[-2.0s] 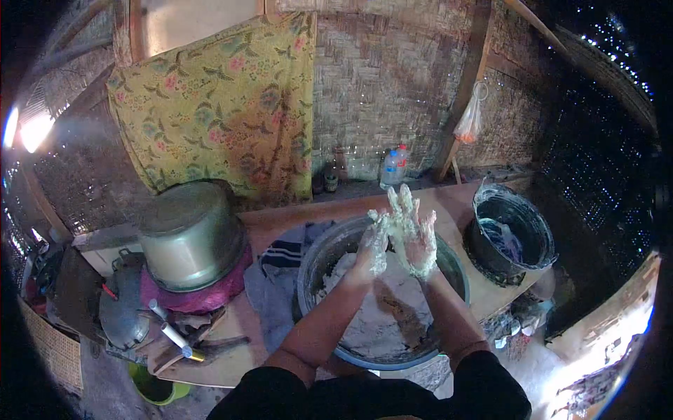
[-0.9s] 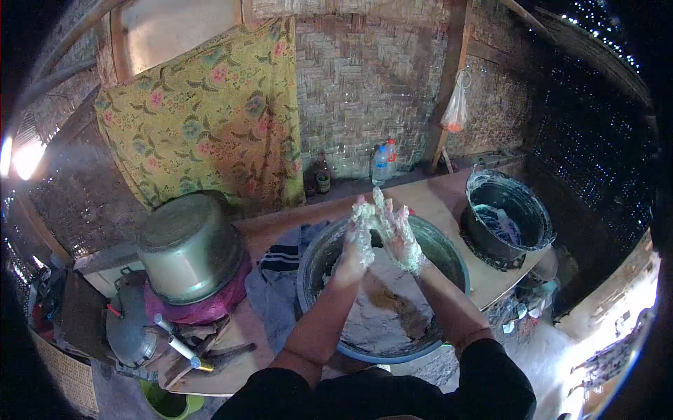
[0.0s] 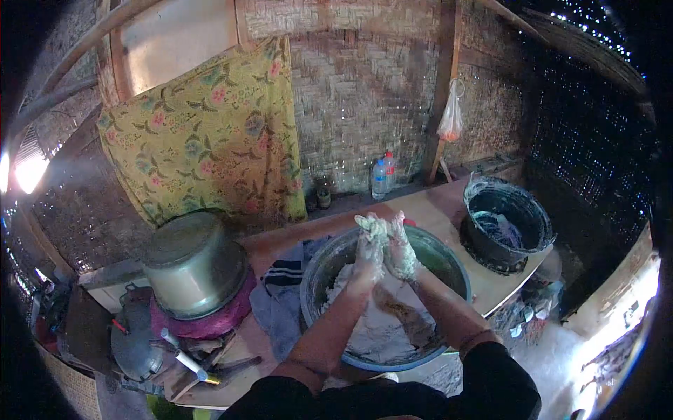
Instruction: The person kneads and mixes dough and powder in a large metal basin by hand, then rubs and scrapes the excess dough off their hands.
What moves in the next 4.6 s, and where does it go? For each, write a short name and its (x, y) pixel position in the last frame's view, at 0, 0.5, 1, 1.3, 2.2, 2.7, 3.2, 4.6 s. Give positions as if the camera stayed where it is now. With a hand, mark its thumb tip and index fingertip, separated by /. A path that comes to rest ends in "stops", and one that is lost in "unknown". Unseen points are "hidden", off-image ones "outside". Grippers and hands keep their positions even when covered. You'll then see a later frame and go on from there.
small clump of sticky dough: hidden hidden hidden hidden (394, 224) (386, 232) (396, 233) (363, 223)
left hand: (376, 232)/(373, 217) (355, 230)/(343, 214) (368, 247)/(371, 232) (361, 243)/(374, 216) (370, 223)/(375, 197) (358, 233)/(350, 204) (348, 223)/(368, 203) (385, 253)/(361, 225)
right hand: (402, 217)/(366, 219) (382, 232)/(372, 226) (422, 213)/(419, 207) (391, 267)/(393, 256) (394, 239)/(391, 232) (389, 247)/(384, 238) (396, 242)/(394, 232) (375, 264)/(377, 241)

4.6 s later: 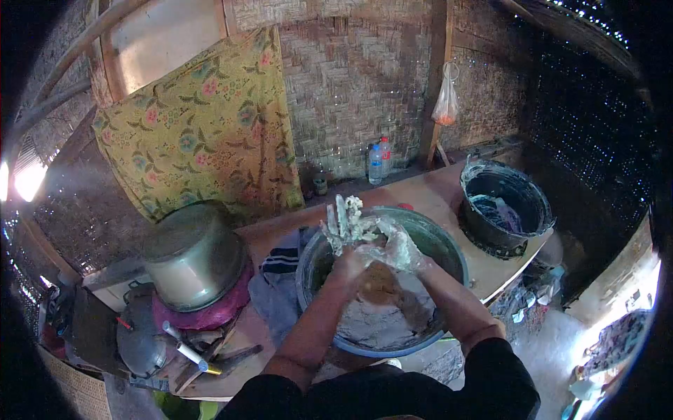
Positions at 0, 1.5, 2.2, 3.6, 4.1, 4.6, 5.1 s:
small clump of sticky dough: (354, 207) (378, 216) (402, 205) (378, 241) hidden hidden hidden
left hand: (378, 236)/(352, 208) (382, 249)/(390, 240) (373, 234)/(360, 215) (382, 251)/(389, 245) (378, 238)/(368, 219) (372, 235)/(364, 232) (382, 263)/(383, 253)
right hand: (367, 248)/(368, 224) (374, 241)/(371, 230) (394, 215)/(394, 201) (424, 199)/(391, 208) (404, 209)/(381, 222) (418, 201)/(383, 209) (452, 191)/(411, 185)

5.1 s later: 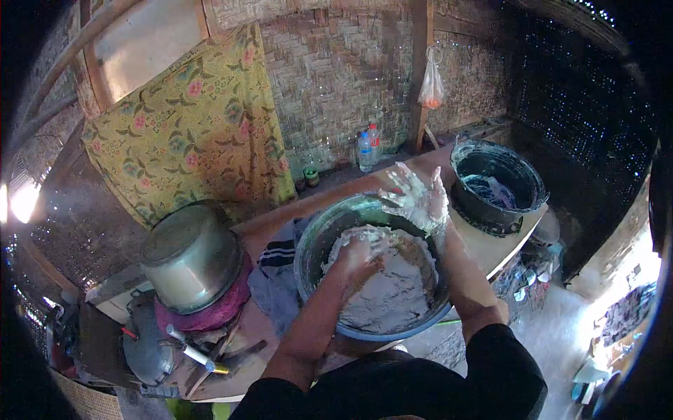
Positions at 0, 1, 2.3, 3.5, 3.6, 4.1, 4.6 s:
left hand: (378, 246)/(378, 237) (379, 243)/(380, 210) (394, 244)/(400, 237) (373, 242)/(370, 215) (370, 243)/(367, 215) (369, 247)/(368, 217) (364, 221)/(352, 205)
right hand: (441, 169)/(400, 167) (382, 215)/(373, 209) (429, 173)/(401, 173) (372, 222)/(369, 215) (374, 217)/(368, 211) (373, 223)/(370, 217) (400, 187)/(375, 203)

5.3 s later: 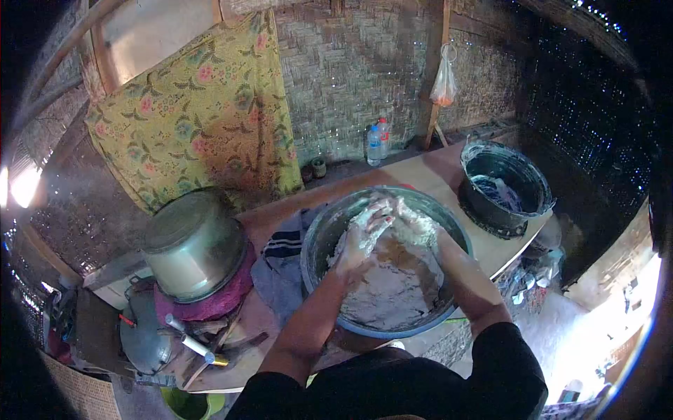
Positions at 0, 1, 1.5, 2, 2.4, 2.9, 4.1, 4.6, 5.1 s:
large mass of floury dough: (389, 281) (389, 281) (389, 281) (389, 281) (389, 281) (389, 281) (393, 265) stops
left hand: (385, 220)/(383, 206) (353, 207)/(350, 203) (345, 204)/(349, 201) (341, 201)/(361, 189) (341, 201)/(367, 189) (347, 204)/(369, 196) (375, 221)/(373, 219) (380, 235)/(378, 232) (361, 231)/(359, 233)
right hand: (404, 199)/(382, 201) (374, 234)/(362, 209) (375, 221)/(370, 207) (392, 203)/(391, 194) (399, 198)/(398, 194) (384, 219)/(382, 208) (401, 241)/(396, 228) (402, 231)/(398, 220) (421, 225)/(417, 215)

